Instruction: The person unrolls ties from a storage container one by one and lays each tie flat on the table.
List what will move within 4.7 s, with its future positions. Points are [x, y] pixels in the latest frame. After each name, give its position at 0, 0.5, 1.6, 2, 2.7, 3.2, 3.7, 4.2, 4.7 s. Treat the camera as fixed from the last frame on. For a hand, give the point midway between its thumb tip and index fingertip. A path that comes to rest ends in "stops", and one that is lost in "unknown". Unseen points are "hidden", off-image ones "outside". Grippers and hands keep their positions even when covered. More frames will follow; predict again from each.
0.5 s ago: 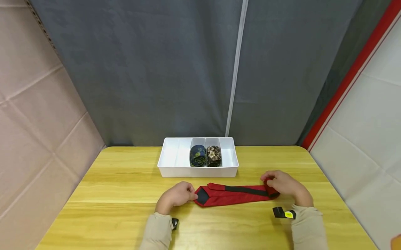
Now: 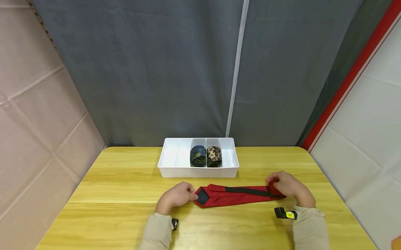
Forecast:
red necktie: [239, 195] [239, 195] [242, 195] [242, 195] [242, 196] [241, 195] [239, 195] [236, 193] [230, 192]
left hand: [195, 200] [195, 200] [195, 200] [195, 200] [190, 199] [187, 198] [185, 197] [177, 195] [169, 192]
right hand: [273, 184] [270, 188] [276, 187] [280, 189] [286, 186] [287, 189] [285, 192] [294, 187] [292, 189]

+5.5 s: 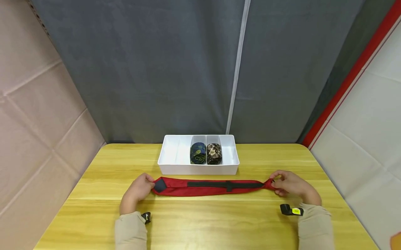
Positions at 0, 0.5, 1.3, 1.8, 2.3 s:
left hand: [152, 185] [150, 184] [154, 153] [170, 147] [172, 146]
right hand: [272, 184] [272, 184] [257, 166] [234, 158] [221, 152]

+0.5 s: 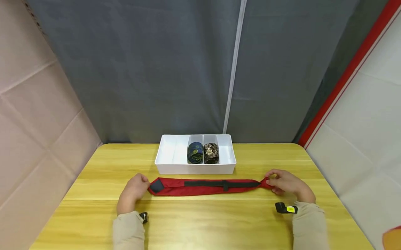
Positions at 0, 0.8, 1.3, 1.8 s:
left hand: [147, 184] [151, 153] [167, 147] [169, 146]
right hand: [268, 183] [254, 166] [231, 157] [218, 151]

